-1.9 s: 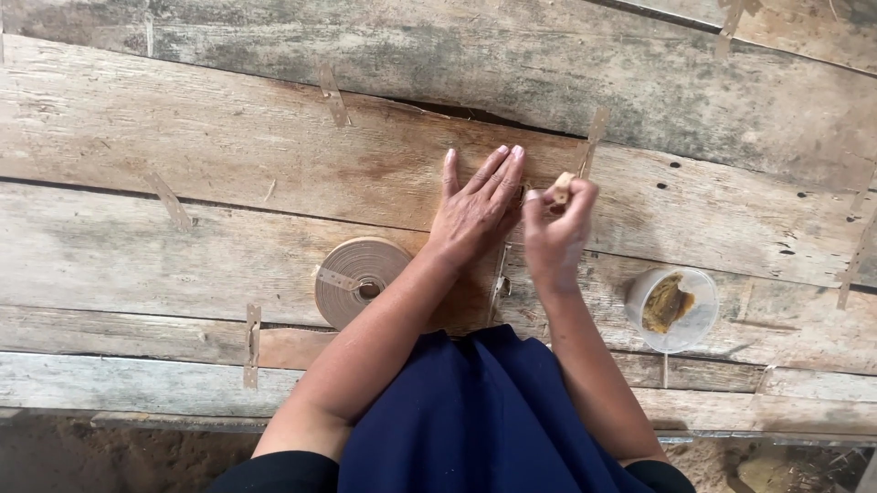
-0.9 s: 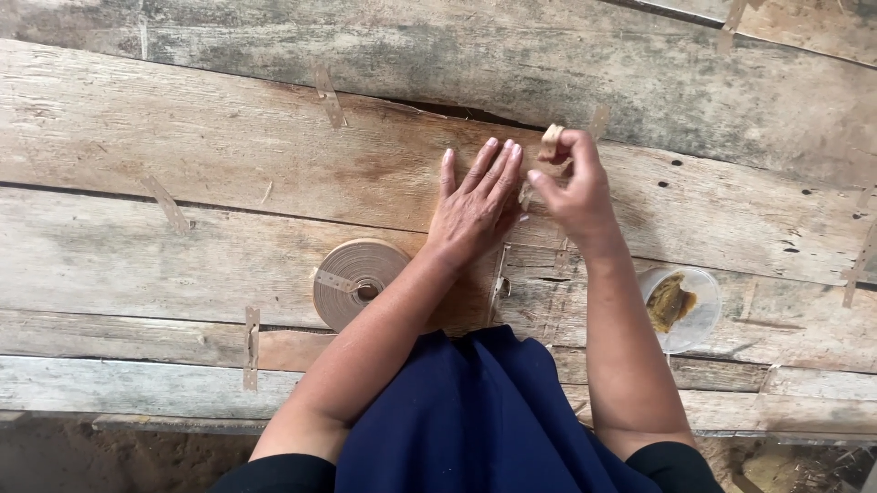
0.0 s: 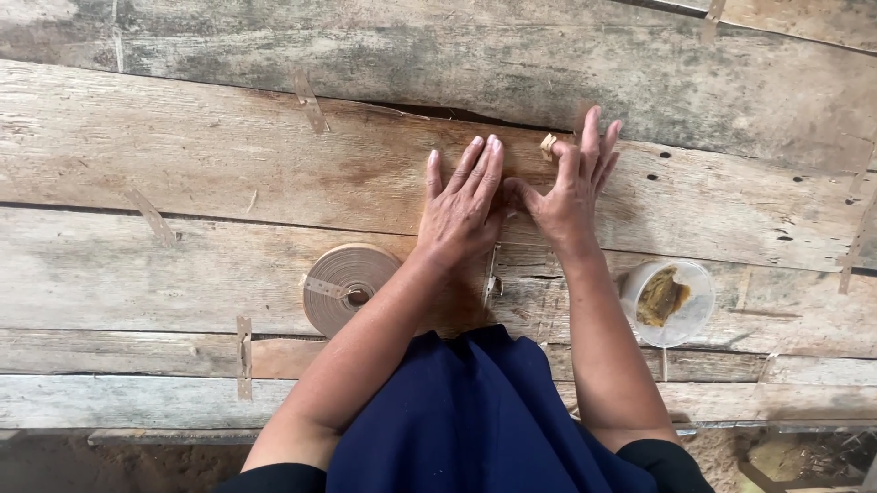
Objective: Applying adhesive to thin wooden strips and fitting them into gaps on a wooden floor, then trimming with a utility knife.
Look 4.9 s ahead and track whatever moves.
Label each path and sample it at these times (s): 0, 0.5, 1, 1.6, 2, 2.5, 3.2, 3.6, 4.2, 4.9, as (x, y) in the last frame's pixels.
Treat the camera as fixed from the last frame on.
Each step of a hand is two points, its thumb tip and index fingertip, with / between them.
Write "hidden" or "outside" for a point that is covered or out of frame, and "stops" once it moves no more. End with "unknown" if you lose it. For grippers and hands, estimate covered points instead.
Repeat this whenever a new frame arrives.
short strip of brown paper tape: (548, 145) (588, 138) (552, 127) (554, 108) (569, 115) (596, 81) (563, 97) (564, 74) (539, 58) (524, 75)
left hand: (506, 215)/(497, 146) (502, 216)/(497, 146) (501, 216)/(497, 145) (461, 202)/(478, 141) (467, 211)/(483, 147) (473, 208)/(481, 150) (471, 213)/(485, 144) (469, 208)/(484, 145) (476, 202)/(481, 142) (485, 203)/(484, 144)
right hand: (499, 177)/(550, 148) (563, 141)/(583, 141) (516, 143)/(545, 129) (554, 111)/(554, 105) (549, 123)/(561, 116) (574, 89)/(599, 70) (536, 114)/(560, 92) (538, 97)/(571, 67) (526, 84)/(545, 47) (510, 88)/(533, 61)

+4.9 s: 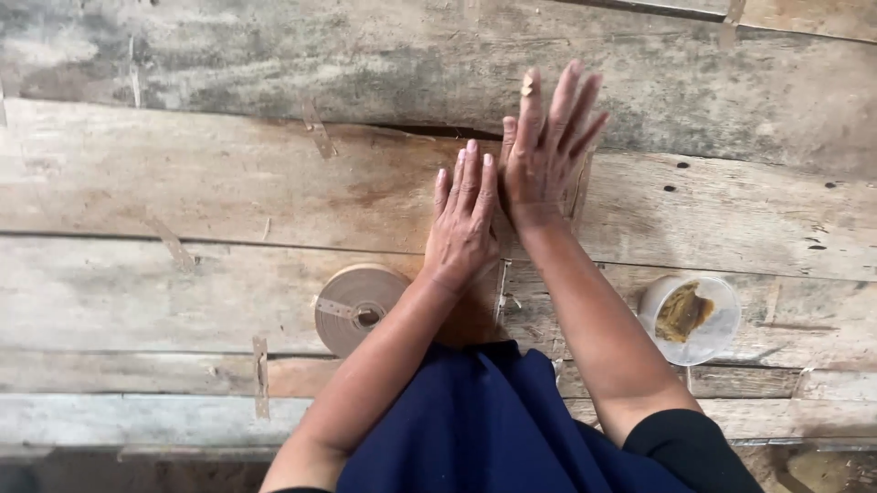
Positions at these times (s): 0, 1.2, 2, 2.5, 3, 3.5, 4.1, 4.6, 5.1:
short strip of brown paper tape: (529, 86) (563, 77) (512, 239) (551, 289) (550, 295) (595, 270) (619, 187) (586, 143) (570, 148)
left hand: (492, 216)/(489, 157) (510, 228)/(491, 164) (471, 218)/(493, 172) (534, 288)/(537, 267) (549, 294)/(545, 290) (547, 267)/(540, 222) (548, 175)/(558, 128) (546, 181)/(549, 122) (542, 178)/(560, 127)
right hand: (516, 99)/(537, 72) (539, 101)/(567, 68) (503, 241)/(499, 244) (537, 297)/(539, 271) (535, 290)/(538, 283) (587, 271)/(584, 268) (607, 194)/(610, 199) (587, 150)/(587, 148) (577, 151)/(585, 131)

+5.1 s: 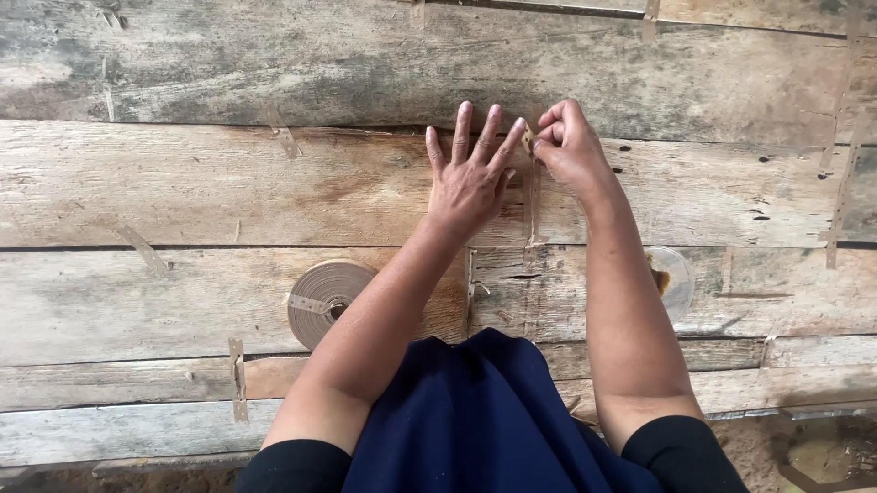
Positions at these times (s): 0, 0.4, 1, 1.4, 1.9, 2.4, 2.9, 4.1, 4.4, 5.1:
short strip of brown paper tape: (529, 138) (528, 143) (544, 139) (555, 135) stops
left hand: (511, 172)/(520, 122) (502, 173)/(520, 132) (508, 168)/(488, 119) (508, 170)/(489, 118) (508, 171)/(495, 116) (496, 172)/(499, 119) (485, 182)/(494, 121) (480, 183)/(488, 137) (489, 199)/(469, 154) (481, 197)/(463, 145)
right hand: (540, 143)/(545, 124) (537, 146)/(547, 127) (544, 38)/(560, 3) (561, 14)/outside (532, 51)/(566, 11) (538, 120)/(548, 84) (561, 30)/outside (576, 169)/(584, 165) (504, 109)/(535, 68) (462, 102)/(494, 53)

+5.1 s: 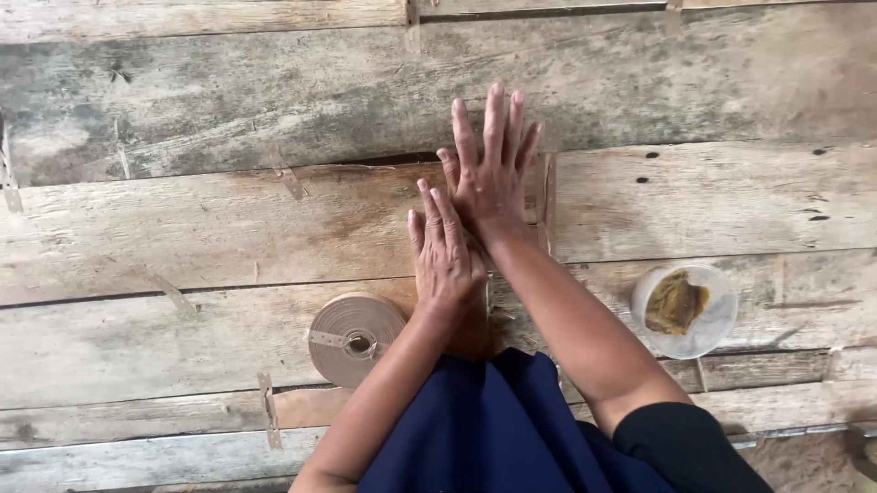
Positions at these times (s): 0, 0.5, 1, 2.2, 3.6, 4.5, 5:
clear plastic cup with yellow-brown sponge: (684, 308) (684, 308) (684, 308) (684, 308) (684, 308) (655, 390) (590, 392)
left hand: (464, 239)/(437, 193) (463, 247)/(445, 187) (501, 322)/(531, 280) (516, 368)/(522, 365) outside outside (507, 449)/(526, 440)
right hand: (439, 147)/(462, 100) (463, 134)/(475, 91) (630, 297)/(630, 297) (641, 401)/(642, 395) (596, 478)/(593, 472) (628, 425)/(630, 422) (590, 424)/(587, 422)

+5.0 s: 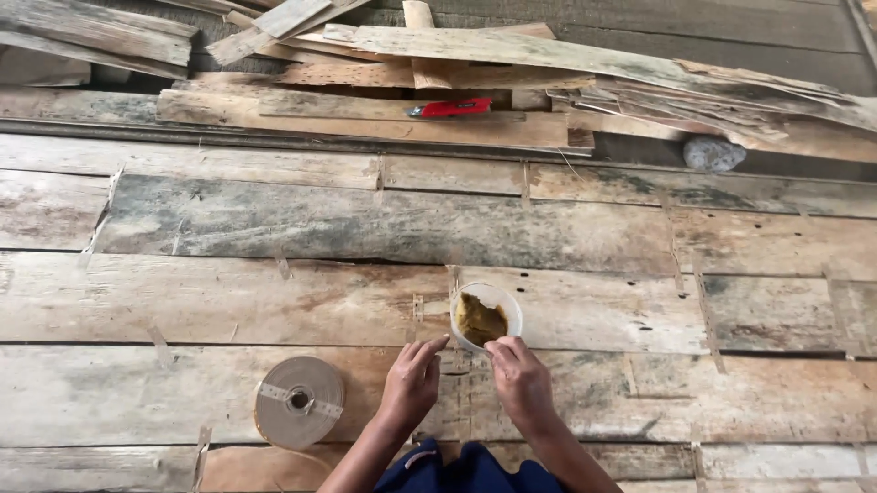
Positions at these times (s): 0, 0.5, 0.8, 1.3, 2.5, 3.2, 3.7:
roll of brown paper tape: (299, 401) (299, 401) (327, 388) (367, 367) (128, 132) (120, 119) (138, 147)
clear plastic cup with yellow-brown sponge: (486, 316) (439, 309) (415, 339) (373, 325) (150, 100) (97, 53) (97, 53)
left hand: (435, 361)/(446, 338) (371, 379)/(356, 347) (377, 400)/(322, 354) (403, 402)/(367, 340) (138, 124)/(107, 115) (55, 98)/(82, 101) (106, 132)/(118, 123)
right hand: (495, 358)/(489, 344) (467, 351)/(450, 337) (449, 372)/(435, 361) (409, 353)/(401, 342) (201, 132)/(203, 134) (165, 132)/(173, 141) (119, 153)/(116, 151)

